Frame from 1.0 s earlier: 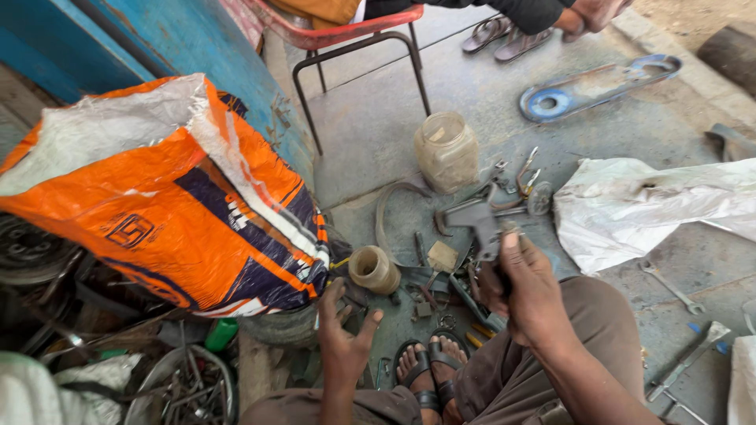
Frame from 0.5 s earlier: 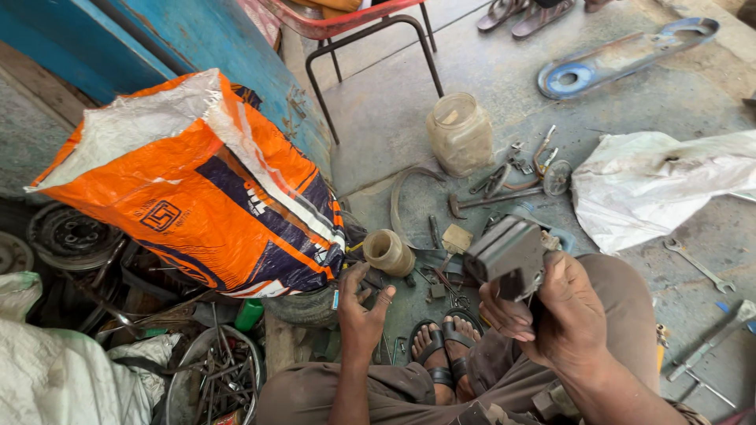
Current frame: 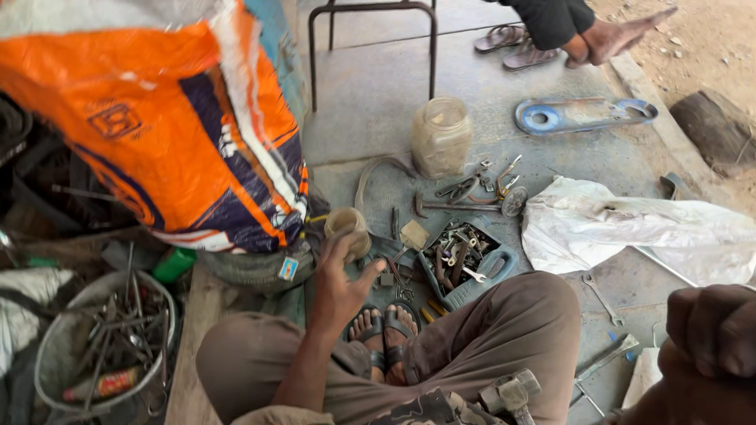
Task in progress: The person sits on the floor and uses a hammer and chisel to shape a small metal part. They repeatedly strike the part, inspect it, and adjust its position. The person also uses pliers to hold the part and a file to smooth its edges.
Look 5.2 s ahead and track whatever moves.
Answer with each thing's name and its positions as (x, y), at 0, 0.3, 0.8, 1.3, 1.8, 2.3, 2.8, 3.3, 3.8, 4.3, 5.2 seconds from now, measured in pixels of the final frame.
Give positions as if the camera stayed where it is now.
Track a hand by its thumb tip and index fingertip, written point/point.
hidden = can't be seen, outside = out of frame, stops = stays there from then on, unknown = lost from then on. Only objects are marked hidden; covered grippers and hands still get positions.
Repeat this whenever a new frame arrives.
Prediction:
dark grey metal bracket part: (530, 259) (543, 270) (433, 355) (407, 387) (406, 381) (400, 367) (404, 346) (400, 385) (401, 355) (403, 361) (394, 335)
left hand: (382, 264)/(361, 234) (401, 305)/(376, 253) (422, 345)/(422, 336) (407, 383)/(409, 373) (413, 383)/(409, 377) (401, 391)/(400, 364) (401, 350)/(401, 327) (395, 344)/(417, 368) (392, 315)/(412, 322) (401, 336)/(416, 355) (358, 296)/(370, 309)
right hand: (737, 330)/(641, 312) (578, 282)/(543, 282) (443, 350)/(427, 348) (409, 381)/(412, 385) (409, 377)/(420, 391) (406, 373)/(423, 370) (408, 359)/(411, 325) (411, 395)/(411, 366) (402, 350)/(407, 331) (426, 373)/(412, 328) (394, 334)/(395, 336)

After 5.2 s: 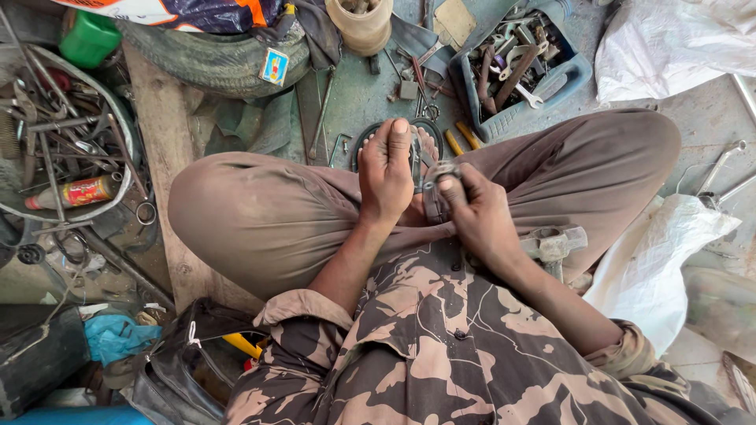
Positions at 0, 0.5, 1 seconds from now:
dark grey metal bracket part: (442, 179) (485, 169) (460, 173)
small flat black piece: (416, 163) (418, 169) (440, 177)
left hand: (401, 125)/(412, 142) (403, 126)/(429, 141) (435, 142)/(440, 149)
right hand: (444, 180)/(441, 179) (452, 181)/(467, 170) (452, 179)/(454, 151)

